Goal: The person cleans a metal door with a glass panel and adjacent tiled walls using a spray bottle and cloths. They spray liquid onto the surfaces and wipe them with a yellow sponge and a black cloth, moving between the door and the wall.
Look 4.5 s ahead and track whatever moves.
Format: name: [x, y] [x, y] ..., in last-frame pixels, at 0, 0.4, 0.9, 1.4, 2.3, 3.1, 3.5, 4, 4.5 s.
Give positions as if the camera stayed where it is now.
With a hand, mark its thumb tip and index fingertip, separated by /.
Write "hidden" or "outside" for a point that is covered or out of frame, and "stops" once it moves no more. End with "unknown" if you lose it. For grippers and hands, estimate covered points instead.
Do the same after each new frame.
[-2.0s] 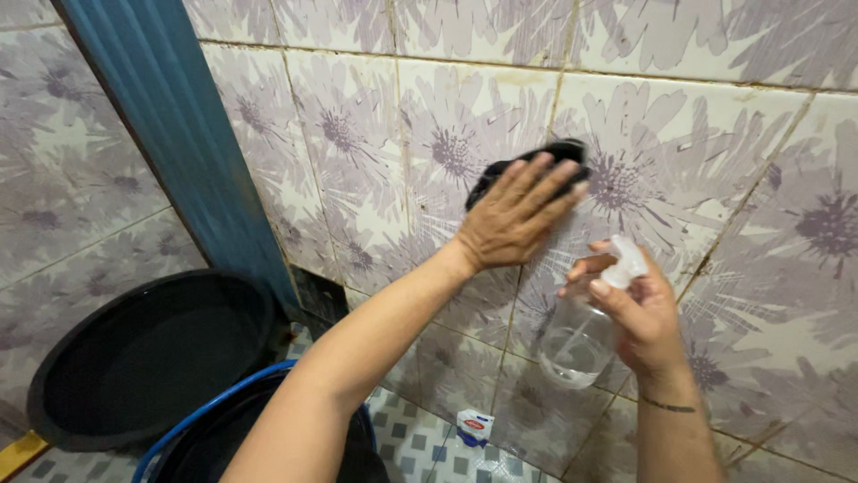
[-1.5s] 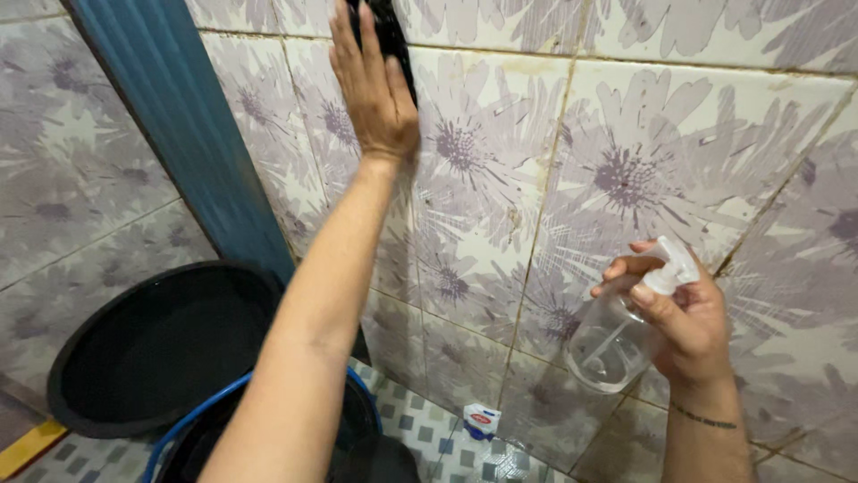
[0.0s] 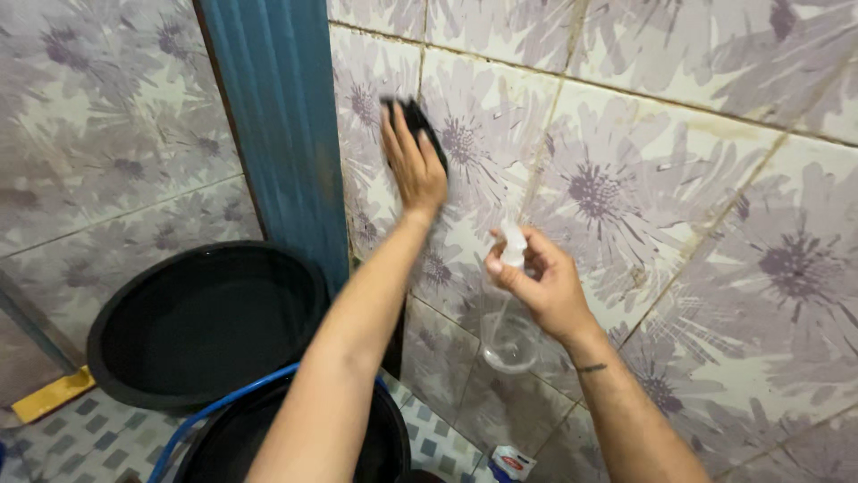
black cloth: [417, 130] [371, 161] [386, 153] [525, 240] [732, 233] [820, 229] outside [777, 299] [756, 314]
clear spray bottle: [509, 309] [484, 315] [520, 338] [637, 408] outside outside outside outside outside
left hand: [422, 136]/[394, 107] [375, 165]/[349, 146] [392, 163]/[369, 140] [545, 259]/[524, 224] [759, 281]/[793, 234] [854, 284]/outside outside [822, 340]/outside [801, 354]/outside
right hand: [495, 267]/[495, 244] [468, 275]/[471, 255] [508, 300]/[508, 280] [658, 358]/[641, 336] outside outside outside outside outside

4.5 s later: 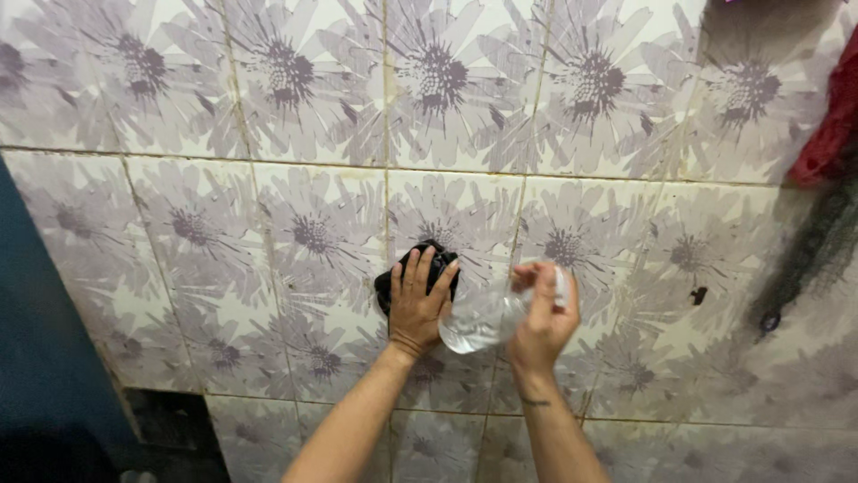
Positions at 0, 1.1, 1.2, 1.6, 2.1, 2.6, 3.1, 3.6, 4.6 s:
black cloth: [416, 278] [421, 214] [430, 181] [484, 221] [485, 240] [460, 160] [474, 159] [477, 166] [496, 201]
clear spray bottle: [491, 317] [532, 318] [549, 312] [580, 310] [582, 312] [569, 313] [578, 309] [590, 301] [589, 307]
left hand: [447, 291]/[453, 261] [450, 225]/[460, 193] [466, 205]/[475, 171] [505, 236]/[546, 222] [499, 255]/[535, 233] [486, 188]/[507, 156] [499, 181]/[519, 147] [492, 174]/[524, 150] [513, 229]/[545, 203]
right hand: [544, 273]/[531, 267] [534, 307]/[572, 274] [554, 305]/[589, 273] [577, 298]/[600, 273] [581, 297]/[593, 269] [581, 294]/[583, 270] [569, 293]/[598, 272] [551, 292]/[602, 273] [554, 294]/[605, 279]

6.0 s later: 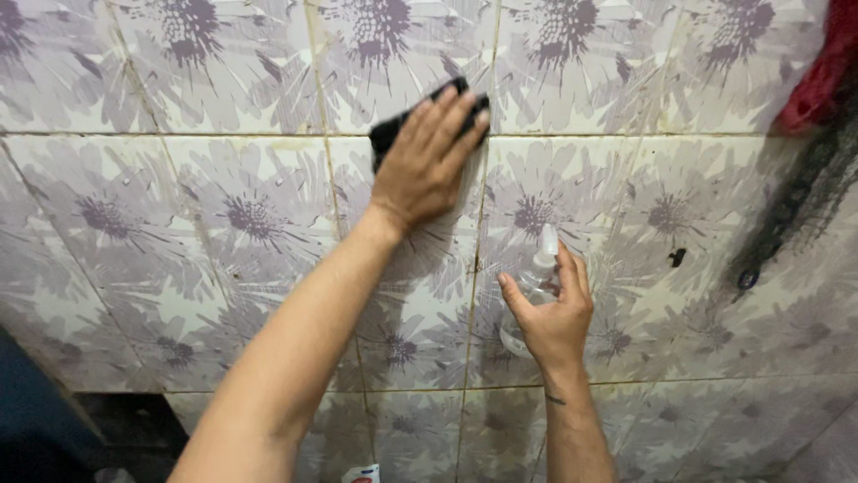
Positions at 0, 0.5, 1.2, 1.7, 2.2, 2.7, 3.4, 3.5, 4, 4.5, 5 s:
black cloth: [428, 126] [441, 174] [464, 243] [448, 144] [380, 81] [354, 254] [302, 263] [310, 262] [309, 258] [404, 288] [393, 266]
clear spray bottle: [531, 298] [539, 308] [566, 308] [546, 296] [545, 302] [536, 308] [523, 304] [516, 300] [498, 302] [485, 306] [451, 341]
left hand: [460, 153]/[482, 115] [466, 185]/[500, 162] [474, 254]/[518, 244] [471, 168]/[514, 148] [411, 113]/[442, 79] [373, 264]/[375, 231] [320, 263]/[285, 241] [331, 262]/[303, 239] [335, 263]/[308, 237] [421, 301]/[432, 271] [400, 272]/[378, 265]
right hand: [501, 279]/[549, 237] [504, 285]/[555, 239] [538, 280]/[589, 238] [516, 277]/[562, 236] [520, 280]/[563, 240] [506, 283]/[548, 242] [502, 277]/[536, 248] [495, 276]/[528, 247] [477, 281]/[512, 247] [464, 286]/[499, 248] [436, 334]/[450, 271]

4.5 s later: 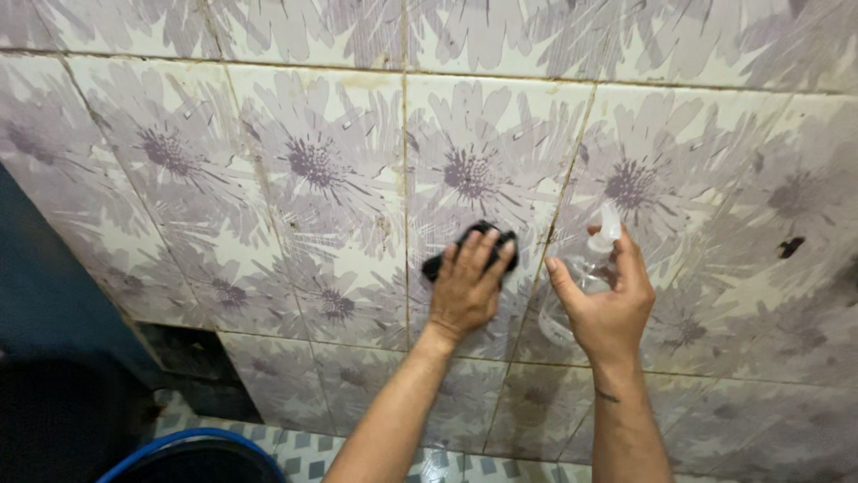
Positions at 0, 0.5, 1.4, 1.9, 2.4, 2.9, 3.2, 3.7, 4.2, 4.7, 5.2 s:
black cloth: [472, 254] [472, 230] [535, 224] [550, 210] [640, 229] [595, 251] [697, 210] [589, 271] [579, 205] [731, 146] [665, 237]
clear spray bottle: [578, 284] [534, 319] [528, 316] [549, 291] [498, 284] [499, 297] [498, 311] [496, 335] [492, 339] [486, 325] [491, 325]
left hand: [488, 270]/[506, 238] [479, 236]/[457, 227] [536, 296]/[538, 222] [561, 329]/[534, 230] [529, 274]/[480, 210] [527, 286]/[501, 222] [532, 304]/[518, 242] [531, 330]/[534, 285] [525, 318]/[538, 279] [511, 284]/[524, 261] [514, 278]/[526, 259]
right hand: [554, 260]/[603, 220] [520, 310]/[536, 241] [527, 300]/[532, 242] [616, 271]/[550, 234] [604, 239]/[661, 226] [579, 285]/[567, 261] [666, 229]/[683, 208] [602, 286]/[589, 277] [566, 240]/[569, 225] [688, 199]/[694, 154] [670, 257]/[669, 248]

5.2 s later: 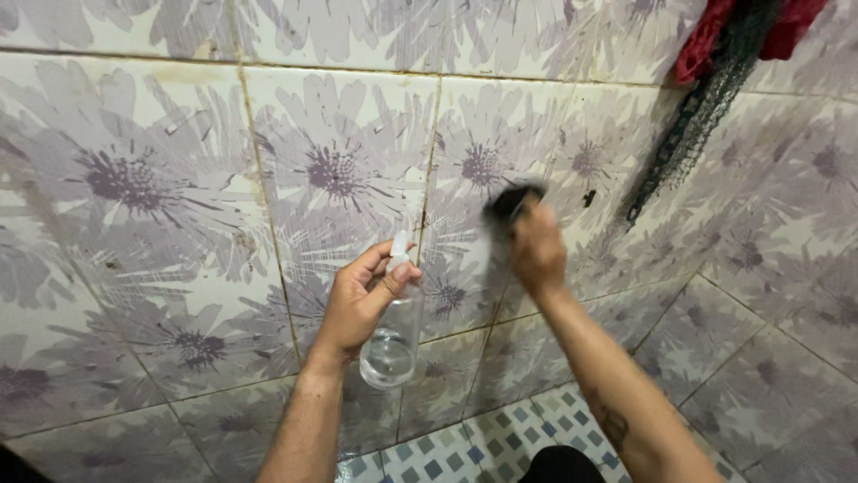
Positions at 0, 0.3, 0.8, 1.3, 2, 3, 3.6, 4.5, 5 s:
black cloth: [513, 205] [536, 101] [480, 272] [486, 213] [504, 236] [485, 168] [450, 309] [494, 250] [500, 200]
clear spray bottle: [391, 319] [398, 314] [394, 328] [396, 326] [410, 324] [379, 319] [381, 327] [377, 355] [399, 348]
left hand: [404, 268]/[410, 247] [405, 262]/[415, 245] [404, 266]/[416, 249] [407, 267]/[421, 249] [419, 270]/[431, 251] [379, 257]/[394, 237] [389, 263]/[402, 246] [415, 296]/[419, 301] [428, 295]/[432, 291]
right hand: [519, 221]/[517, 214] [529, 147]/[525, 114] [492, 284]/[482, 271] [487, 244]/[478, 222] [497, 255]/[493, 240] [481, 199]/[469, 180] [471, 309]/[446, 301] [498, 271]/[486, 252] [490, 230]/[488, 201]

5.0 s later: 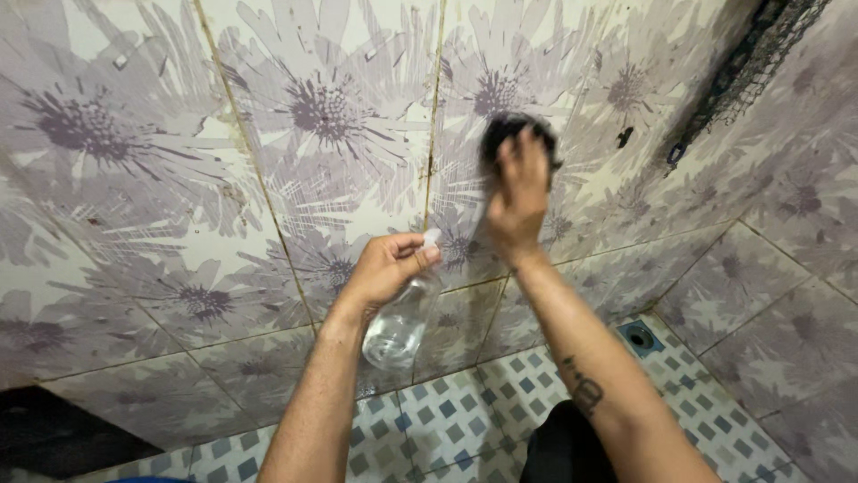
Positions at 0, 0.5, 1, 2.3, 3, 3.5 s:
black cloth: [519, 145] [521, 170] [514, 189] [444, 280] [395, 96] [393, 310]
clear spray bottle: [404, 309] [392, 295] [422, 283] [369, 275] [321, 274] [280, 309]
left hand: [435, 253]/[439, 249] [411, 234]/[421, 225] [435, 228]/[447, 213] [370, 212]/[384, 196] [305, 207]/[327, 186] [261, 241]/[276, 211]
right hand: [507, 180]/[505, 146] [535, 183]/[528, 166] [503, 221]/[491, 202] [449, 303]/[423, 294] [386, 132]/[355, 106] [402, 320]/[371, 317]

